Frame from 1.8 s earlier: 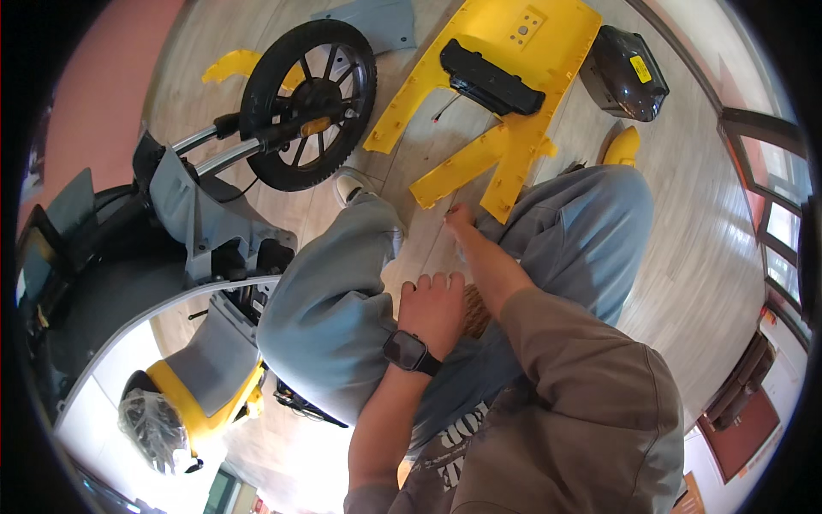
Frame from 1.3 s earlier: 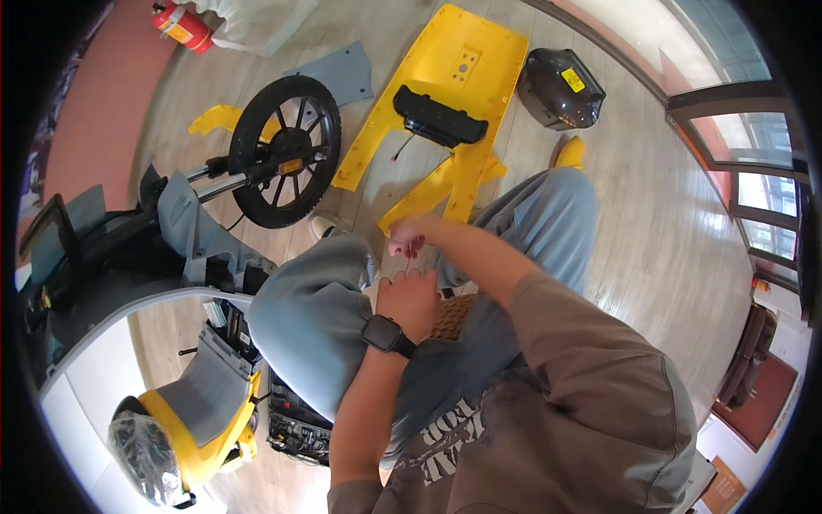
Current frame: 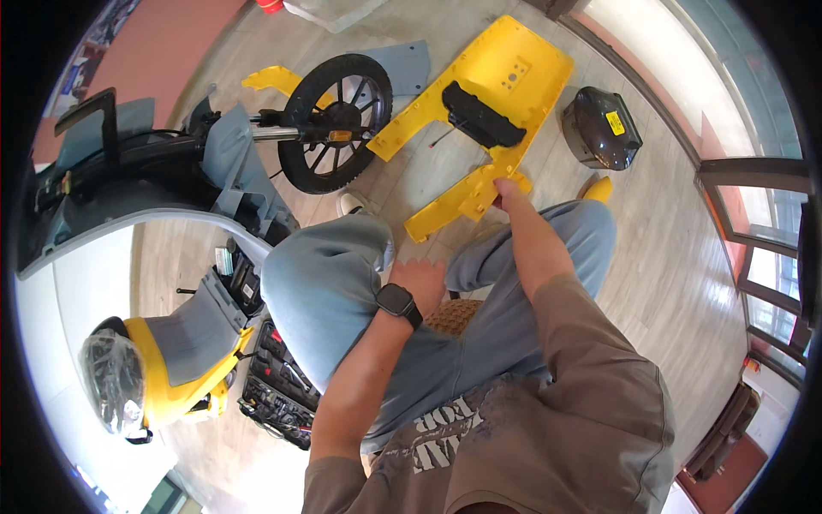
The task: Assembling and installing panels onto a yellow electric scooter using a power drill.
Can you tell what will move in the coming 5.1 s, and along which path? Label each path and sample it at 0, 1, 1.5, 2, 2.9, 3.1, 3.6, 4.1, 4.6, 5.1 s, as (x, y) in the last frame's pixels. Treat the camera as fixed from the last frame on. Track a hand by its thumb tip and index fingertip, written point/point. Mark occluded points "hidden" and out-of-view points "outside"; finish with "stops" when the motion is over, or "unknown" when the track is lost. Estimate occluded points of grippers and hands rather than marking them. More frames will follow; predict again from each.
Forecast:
long yellow side trim panel: (462, 199) (468, 194) (463, 201) (458, 201) (263, 329) (238, 346) (251, 342) (262, 334) (278, 331) (287, 309)
left hand: (441, 286)/(433, 274) (456, 291)/(452, 282) (446, 307)/(443, 291) (437, 331)/(436, 319) (283, 341)/(215, 360) (261, 355)/(202, 360) (213, 350)/(213, 351) (232, 350)/(231, 334) (244, 346)/(260, 336) (252, 329)/(267, 315)
right hand: (492, 175)/(487, 176) (444, 219)/(441, 220) (432, 225)/(436, 217) (434, 227)/(430, 215) (289, 323)/(259, 313) (265, 351)/(216, 324) (264, 276)/(257, 255) (242, 278)/(251, 279) (302, 292)/(293, 285) (309, 271)/(310, 271)

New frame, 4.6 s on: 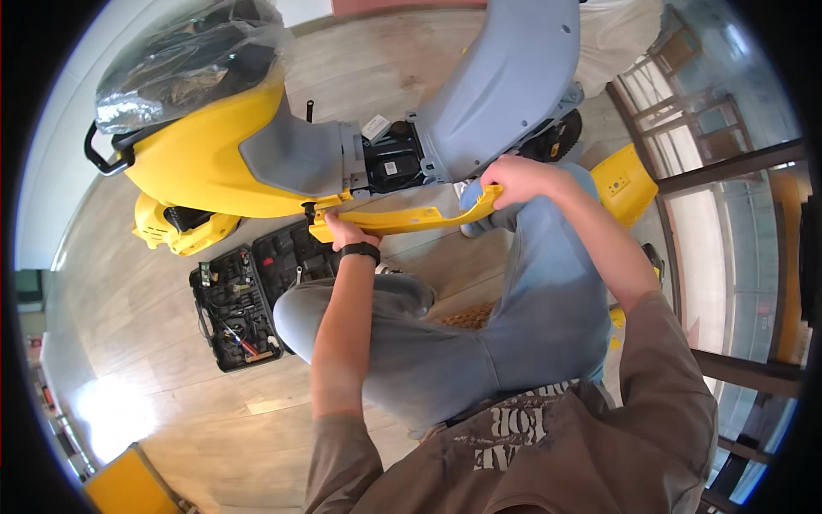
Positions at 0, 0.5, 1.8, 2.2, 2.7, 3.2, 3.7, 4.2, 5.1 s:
long yellow side trim panel: (408, 220) (419, 213) (417, 210) (416, 217) (422, 225) (416, 221) (416, 210) (419, 197) (428, 201)
left hand: (334, 205)/(343, 215) (349, 201)/(366, 206) (362, 196)/(373, 204) (368, 194)/(371, 201) (384, 194)/(348, 211) (368, 191)/(348, 211) (381, 187)/(346, 207) (380, 183)/(361, 195) (358, 193)/(361, 196)
right hand: (502, 205)/(493, 195) (491, 201)/(488, 202) (483, 203)/(479, 202) (478, 229)/(474, 224) (473, 249)/(468, 246) (477, 240)/(475, 238) (479, 223)/(476, 221) (467, 206)/(463, 199) (471, 190)/(481, 187)

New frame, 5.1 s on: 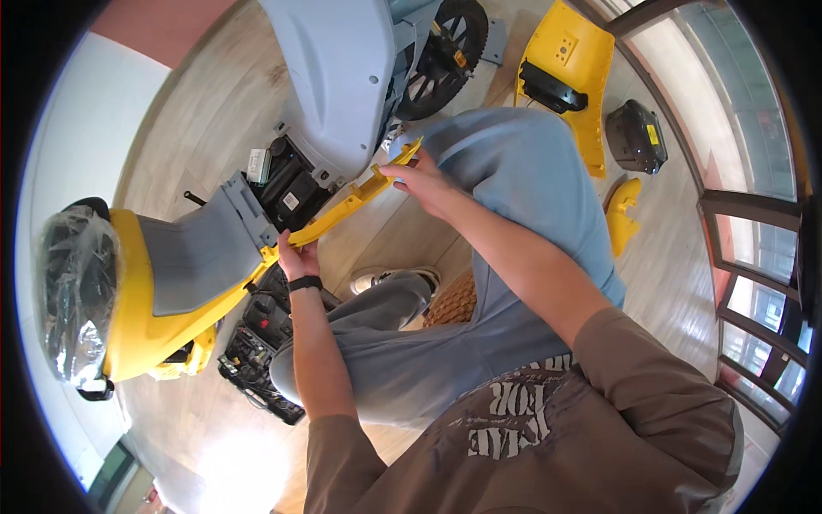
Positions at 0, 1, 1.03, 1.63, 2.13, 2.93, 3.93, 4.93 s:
left hand: (285, 232)/(291, 231) (288, 235)/(289, 233) (287, 235)/(288, 232) (283, 229)/(287, 224) (285, 228)/(292, 220) (285, 228)/(290, 222) (281, 230)/(289, 220) (304, 237)/(304, 222)
right hand: (380, 171)/(395, 152) (379, 161)/(385, 141) (378, 160)/(384, 140) (373, 156)/(385, 140) (378, 161)/(380, 158) (368, 175)/(377, 156) (367, 173)/(369, 159) (374, 194)/(370, 191)

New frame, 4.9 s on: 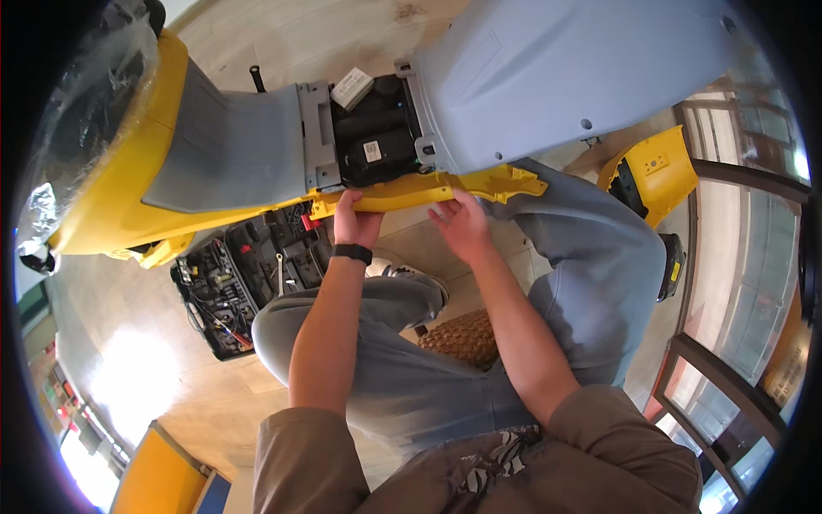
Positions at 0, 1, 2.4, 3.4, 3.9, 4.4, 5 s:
long yellow side trim panel: (421, 190) (407, 195) (411, 179) (388, 182) stops
left hand: (358, 192)/(364, 175) (354, 184)/(360, 184) (329, 176)/(346, 182) (322, 195)/(332, 195) (375, 185)/(383, 190) (379, 157)/(382, 168) (303, 145)/(329, 153)
right hand: (456, 195)/(450, 188) (453, 187)/(435, 173) (489, 161)/(481, 165) (417, 236)/(404, 238) (408, 217)/(404, 225) (365, 260)/(369, 247) (364, 231)/(364, 218)

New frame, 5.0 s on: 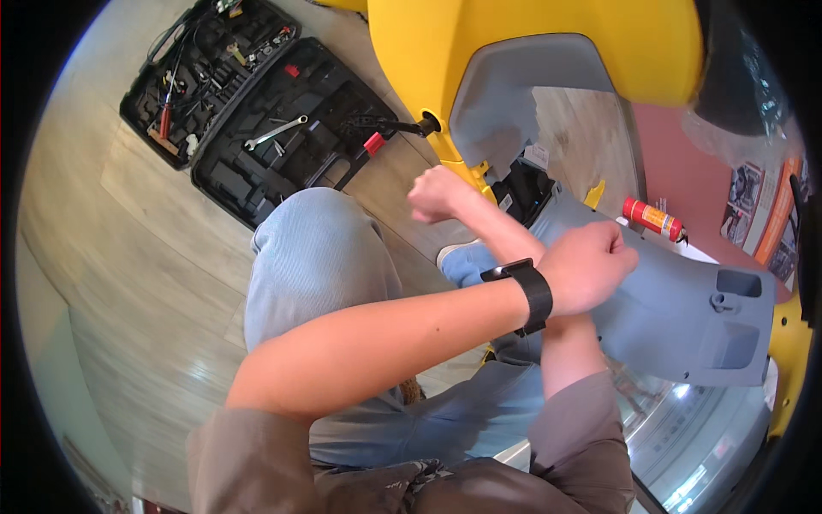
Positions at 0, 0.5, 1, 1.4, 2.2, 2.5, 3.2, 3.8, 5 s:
left hand: (627, 254)/(612, 261) (641, 247)/(621, 255) (628, 257)/(606, 262) (652, 268)/(631, 270) (594, 325)/(585, 323) (498, 371)/(486, 361) (513, 317)/(505, 303) (495, 359)/(494, 351) (456, 308)/(450, 296)
right hand: (420, 213)/(428, 204) (427, 208)/(437, 197) (414, 264)/(426, 251) (444, 217)/(458, 208) (433, 264)/(438, 260) (434, 271)/(434, 263) (433, 264)/(432, 266) (482, 255)/(481, 230) (494, 263)/(465, 253)

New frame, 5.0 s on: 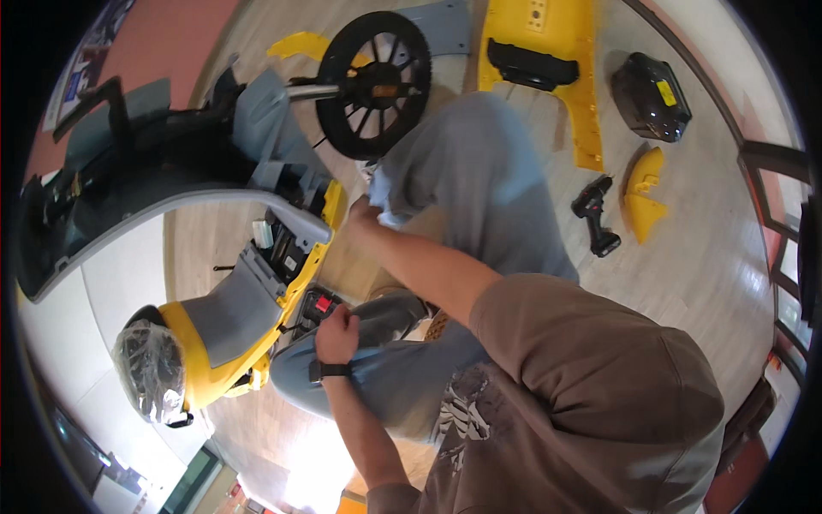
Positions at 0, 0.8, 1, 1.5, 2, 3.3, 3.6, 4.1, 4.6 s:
black cordless power drill: (595, 216) (589, 214) (587, 213) (566, 219) (581, 252) (538, 228) (536, 223) (539, 220) (593, 181)
left hand: (352, 315)/(347, 317) (350, 316)/(341, 320) (347, 324)/(345, 324) (358, 337)/(357, 321) (462, 248)/(464, 231) (439, 240)/(445, 225) (375, 285)/(381, 270) (328, 317)/(323, 322) (244, 294)/(255, 285)
right hand: (364, 195)/(375, 213) (586, 214)/(594, 210) (576, 223)/(594, 212) (556, 221)/(573, 219) (578, 259)/(581, 240) (529, 230)/(534, 220) (528, 228)/(532, 219) (529, 223)/(530, 218) (593, 205)/(580, 193)

